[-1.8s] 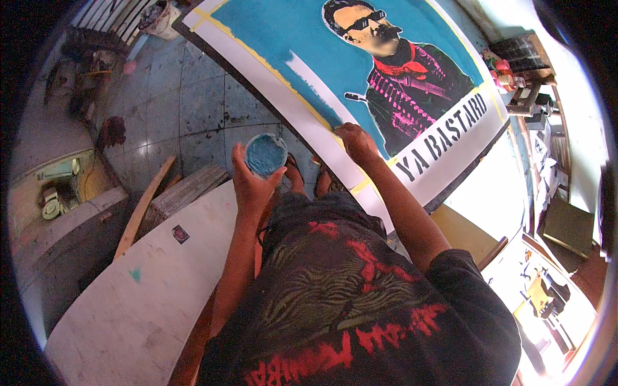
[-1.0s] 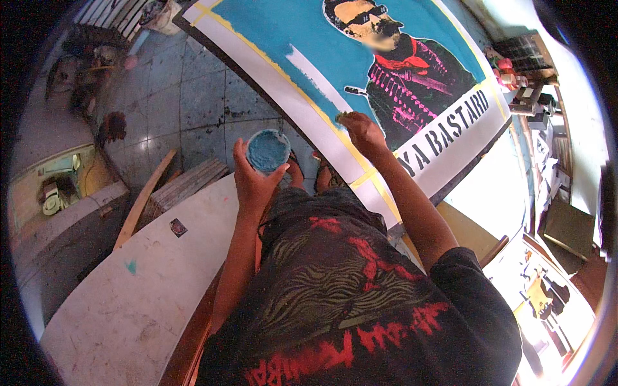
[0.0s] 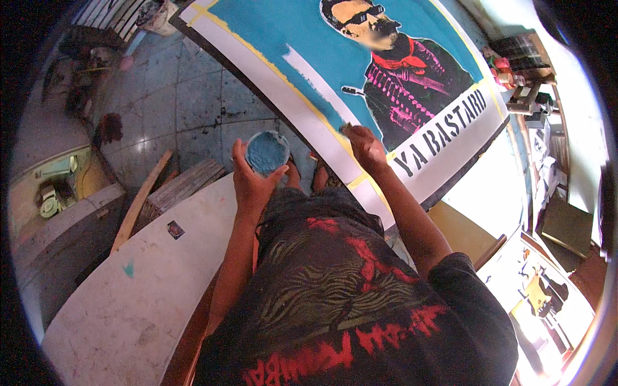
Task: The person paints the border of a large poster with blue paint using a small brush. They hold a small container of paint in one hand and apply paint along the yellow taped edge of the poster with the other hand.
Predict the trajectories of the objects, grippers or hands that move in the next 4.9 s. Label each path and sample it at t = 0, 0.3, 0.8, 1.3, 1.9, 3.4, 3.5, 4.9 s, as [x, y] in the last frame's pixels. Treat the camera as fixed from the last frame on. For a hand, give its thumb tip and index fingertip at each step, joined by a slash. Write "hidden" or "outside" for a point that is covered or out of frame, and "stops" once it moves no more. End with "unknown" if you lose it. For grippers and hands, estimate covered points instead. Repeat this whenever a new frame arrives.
small clear cup of blue paint: [267, 152] [270, 150] [270, 154] [273, 155] [274, 157] [254, 168] [252, 166] [272, 120]
small paint-stained sponge brush: [344, 128] [339, 120] [344, 136] [342, 124] [344, 124] [295, 53] [295, 51] [310, 83]
left hand: [285, 167]/[240, 139] [288, 167]/[244, 137] [289, 169]/[246, 139] [290, 171]/[247, 140] [292, 172]/[247, 142] [274, 180]/[228, 159] [273, 179]/[227, 159] [292, 140]/[242, 106]
right hand: [352, 139]/[343, 133] [346, 128]/[338, 123] [353, 144]/[346, 138] [349, 135]/[341, 130] [348, 135]/[341, 130] [299, 58]/[296, 56] [298, 57]/[295, 55] [317, 81]/[313, 79]

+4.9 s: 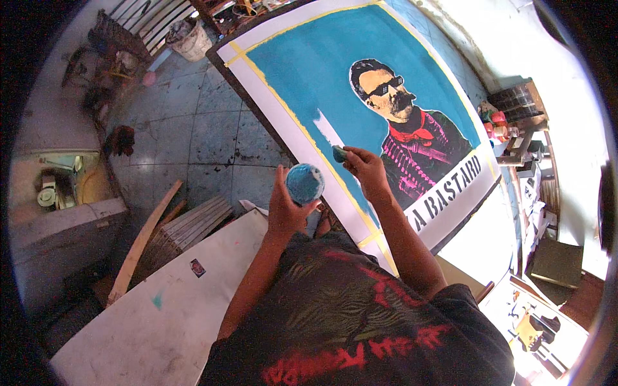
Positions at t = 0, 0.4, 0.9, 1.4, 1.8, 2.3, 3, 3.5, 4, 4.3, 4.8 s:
small clear cup of blue paint: [304, 183] [273, 205] [263, 204] [262, 203] [262, 203] [262, 207] [259, 208] [260, 211] [259, 215] stops
small paint-stained sponge brush: [339, 153] [322, 122] [318, 118] [319, 115] [321, 111] [318, 96] [320, 112] [311, 113] [322, 108] [321, 107] [305, 96]
left hand: [318, 203]/[279, 167] [290, 218]/[247, 194] [281, 215]/[239, 195] unknown
right hand: [346, 154]/[341, 150] [327, 121]/[325, 119] [323, 120]/[319, 118] [323, 115]/[319, 113] [326, 112]/[321, 110] [320, 99]/[316, 97] [325, 119]/[320, 117] [316, 114]/[311, 113] [327, 114]/[321, 111] [326, 107]/[322, 107] [312, 101]/[305, 100]

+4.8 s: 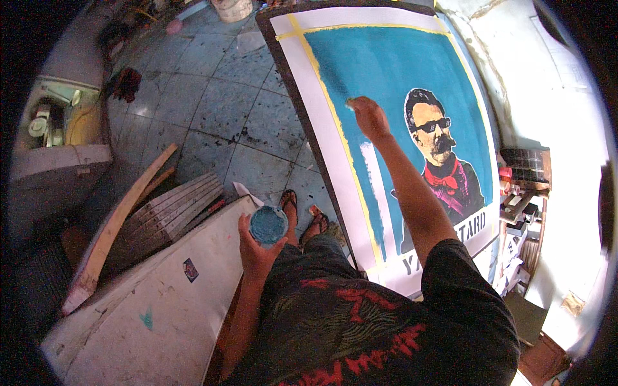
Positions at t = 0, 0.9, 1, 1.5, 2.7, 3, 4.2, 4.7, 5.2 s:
small clear cup of blue paint: [268, 225] [272, 225] [273, 227] [273, 232] [275, 242] [277, 241] [369, 235] [394, 244] [387, 238]
small paint-stained sponge brush: [351, 103] [368, 123] [366, 134] [367, 126] [364, 136] [367, 142] [397, 241] [401, 229] [396, 231]
left hand: [285, 239]/[242, 213] [288, 240]/[247, 214] [288, 241]/[247, 215] [290, 246]/[249, 221] [291, 255]/[250, 230] [293, 255]/[253, 229] [368, 256]/[357, 209] [389, 263]/[397, 220] [383, 258]/[383, 210]
right hand: [356, 111]/[349, 107] [374, 132]/[366, 126] [373, 139]/[365, 132] [371, 135]/[364, 129] [365, 142]/[361, 138] [370, 149]/[367, 145] [406, 250]/[402, 240] [406, 237]/[408, 232] [403, 235]/[398, 230]

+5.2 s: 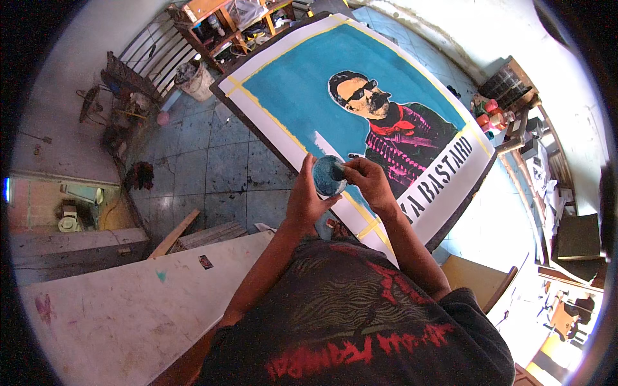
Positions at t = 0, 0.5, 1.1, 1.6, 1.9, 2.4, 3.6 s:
small clear cup of blue paint: [328, 176] [281, 205] [265, 219] [264, 212] [265, 213] [264, 214] hidden
small paint-stained sponge brush: [338, 170] [343, 158] [323, 145] [319, 137] [321, 144] [318, 138] [321, 150]
left hand: [340, 197]/[308, 154] [299, 220]/[258, 194] [281, 229]/[242, 213] [281, 223]/[242, 206] stops
right hand: [343, 169]/[342, 169] [348, 157]/[348, 158] [329, 149]/[323, 147] [323, 139]/[318, 139] [328, 149]/[321, 147] [323, 139]/[318, 137] [328, 156]/[321, 153]

